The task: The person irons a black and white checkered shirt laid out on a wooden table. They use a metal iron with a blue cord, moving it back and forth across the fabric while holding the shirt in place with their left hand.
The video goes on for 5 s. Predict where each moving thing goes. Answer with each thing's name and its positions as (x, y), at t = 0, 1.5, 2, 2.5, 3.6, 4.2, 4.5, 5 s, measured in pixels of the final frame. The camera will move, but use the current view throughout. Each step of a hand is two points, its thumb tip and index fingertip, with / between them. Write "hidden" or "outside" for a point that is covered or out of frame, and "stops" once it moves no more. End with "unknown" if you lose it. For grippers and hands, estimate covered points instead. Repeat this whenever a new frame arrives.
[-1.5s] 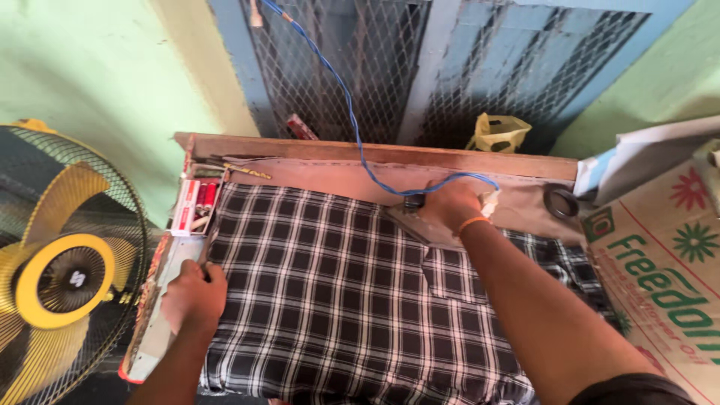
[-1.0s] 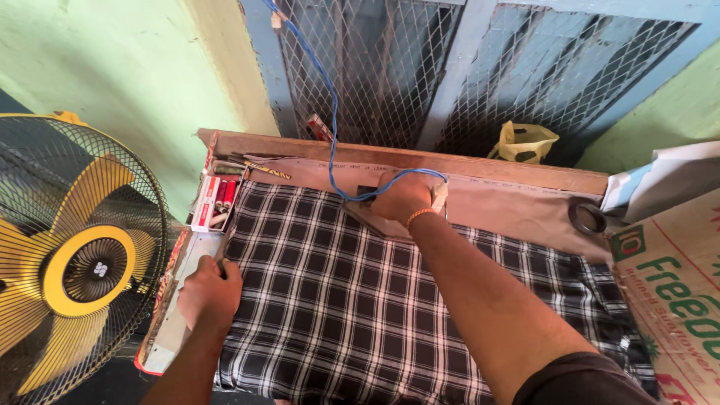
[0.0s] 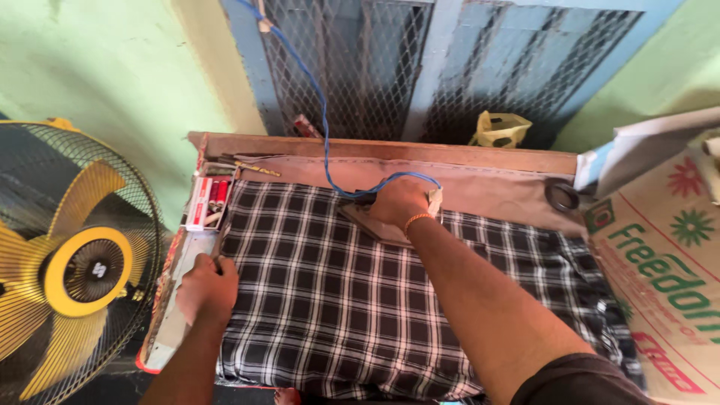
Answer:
metal iron with blue cord: (388, 217) (528, 248) (519, 233) (481, 219) (465, 197) (472, 200) (480, 204) (456, 209)
right hand: (373, 209)/(387, 199) (516, 229)/(525, 230) (507, 212)/(519, 213) (461, 203)/(477, 200) (447, 183)/(462, 181) (453, 188)/(462, 181) (459, 194)/(463, 185) (440, 198)/(449, 191)

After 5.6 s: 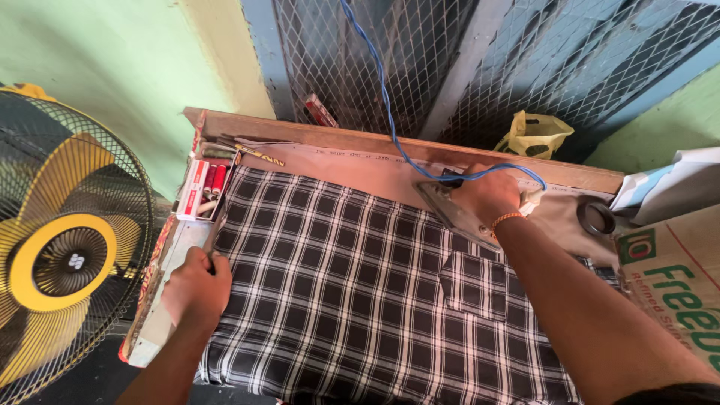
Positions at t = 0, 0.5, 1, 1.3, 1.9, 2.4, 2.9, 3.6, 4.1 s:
metal iron with blue cord: (472, 208) (466, 226) (522, 238) (541, 244) (527, 263) (471, 279) (398, 299) (389, 328) (426, 341)
right hand: (452, 187)/(472, 181) (448, 215)/(451, 207) (499, 224)/(510, 216) (524, 229)/(536, 223) (515, 263)/(513, 250) (447, 286)/(453, 275) (372, 311)/(396, 294) (376, 333)/(393, 325) (407, 350)/(424, 338)

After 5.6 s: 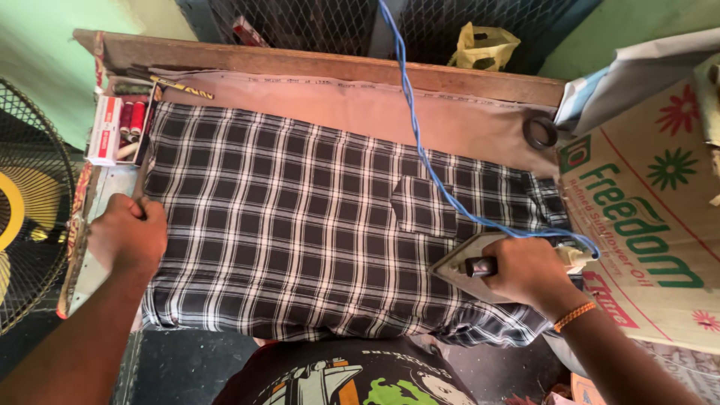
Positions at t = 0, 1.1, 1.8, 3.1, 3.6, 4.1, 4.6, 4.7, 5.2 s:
metal iron with blue cord: (501, 268) (417, 282) (398, 284) (235, 295) (184, 291) (204, 297) (308, 310) (337, 311) (337, 309)
left hand: (147, 202)/(139, 222) (143, 204)/(135, 219) (155, 224)/(129, 221) (140, 214)/(118, 229) (142, 215)/(120, 232) (144, 213)/(116, 233) (145, 214)/(114, 235) (146, 216)/(117, 237) (132, 220)/(113, 241)
right hand: (488, 274)/(493, 269) (394, 290)/(420, 284) (373, 292)/(387, 271) (189, 309)/(226, 288) (128, 305)/(172, 283) (147, 308)/(189, 286) (266, 317)/(285, 291) (298, 317)/(313, 289) (300, 319)/(324, 297)

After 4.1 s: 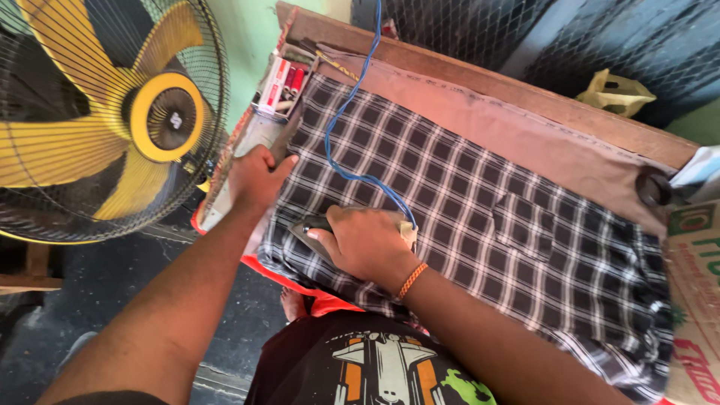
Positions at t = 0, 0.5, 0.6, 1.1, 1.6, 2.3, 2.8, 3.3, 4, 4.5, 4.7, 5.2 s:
metal iron with blue cord: (351, 241) (439, 282) (460, 293) (459, 292) (372, 248) (313, 222) (361, 201) (426, 242) (483, 282) (458, 264) (417, 240) (306, 179)
left hand: (297, 161)/(271, 170) (296, 162)/(268, 172) (296, 164)/(268, 174) (289, 163)/(267, 175) (254, 149)/(270, 172) (247, 140)/(264, 167) (261, 147)/(265, 169) (289, 167)/(261, 172) (271, 187)/(257, 176) (280, 207)/(258, 176) stops
right hand: (312, 233)/(337, 229) (407, 274)/(414, 261) (428, 285)/(435, 268) (426, 288)/(442, 278) (337, 249)/(356, 245) (272, 217)/(304, 219) (331, 171)/(354, 183) (400, 220)/(420, 224) (469, 262)/(474, 255) (442, 240)/(441, 237) (395, 208)/(401, 213) (267, 135)/(284, 146)

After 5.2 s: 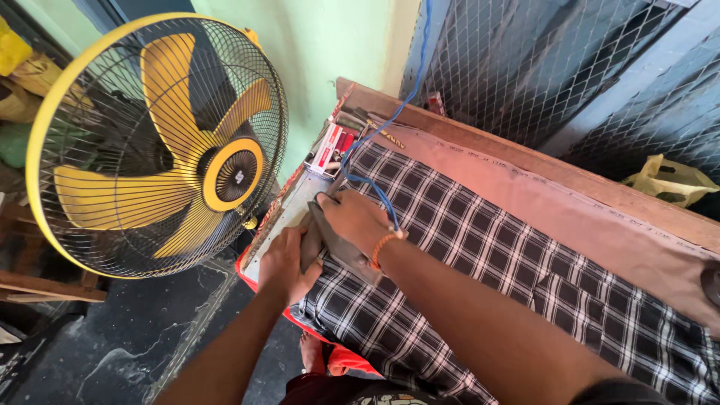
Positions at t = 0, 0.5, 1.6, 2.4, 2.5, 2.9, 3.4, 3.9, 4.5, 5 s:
metal iron with blue cord: (349, 240) (355, 246) (528, 370) (361, 218) (352, 213) (359, 220) (476, 306) (555, 362) (480, 282) (386, 207)
right hand: (319, 198)/(331, 206) (325, 204)/(339, 225) (511, 325)/(504, 336) (331, 187)/(348, 209) (321, 181)/(338, 202) (329, 187)/(344, 208) (448, 271)/(457, 290) (537, 326)/(532, 326) (459, 245)/(463, 258) (357, 175)/(368, 193)

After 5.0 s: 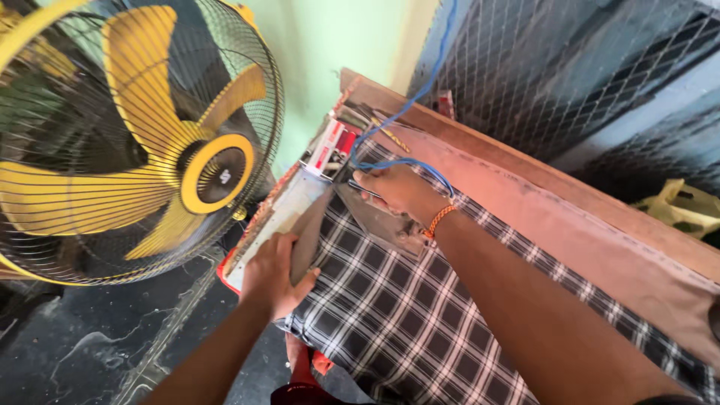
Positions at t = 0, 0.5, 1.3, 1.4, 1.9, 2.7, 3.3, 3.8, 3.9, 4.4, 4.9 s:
metal iron with blue cord: (386, 215) (392, 229) (546, 362) (568, 383) (583, 396) (435, 210) (388, 207) (384, 267) (390, 285) (491, 372) outside
left hand: (315, 273)/(294, 238) (310, 267)/(292, 235) (306, 262)/(290, 234) (307, 259)/(289, 234) (330, 233)/(293, 231) (325, 228)/(299, 232) (315, 226)/(298, 226) (296, 217)/(294, 218) (300, 216)/(293, 219) (330, 233)/(299, 229) (322, 227)/(298, 219)
right hand: (356, 177)/(367, 198) (366, 192)/(381, 214) (538, 318)/(538, 348) (558, 337)/(560, 372) (576, 348)/(580, 386) (419, 177)/(423, 186) (355, 165)/(384, 195) (348, 236)/(370, 259) (353, 255)/(372, 277) (464, 334)/(463, 329) (634, 374)/outside

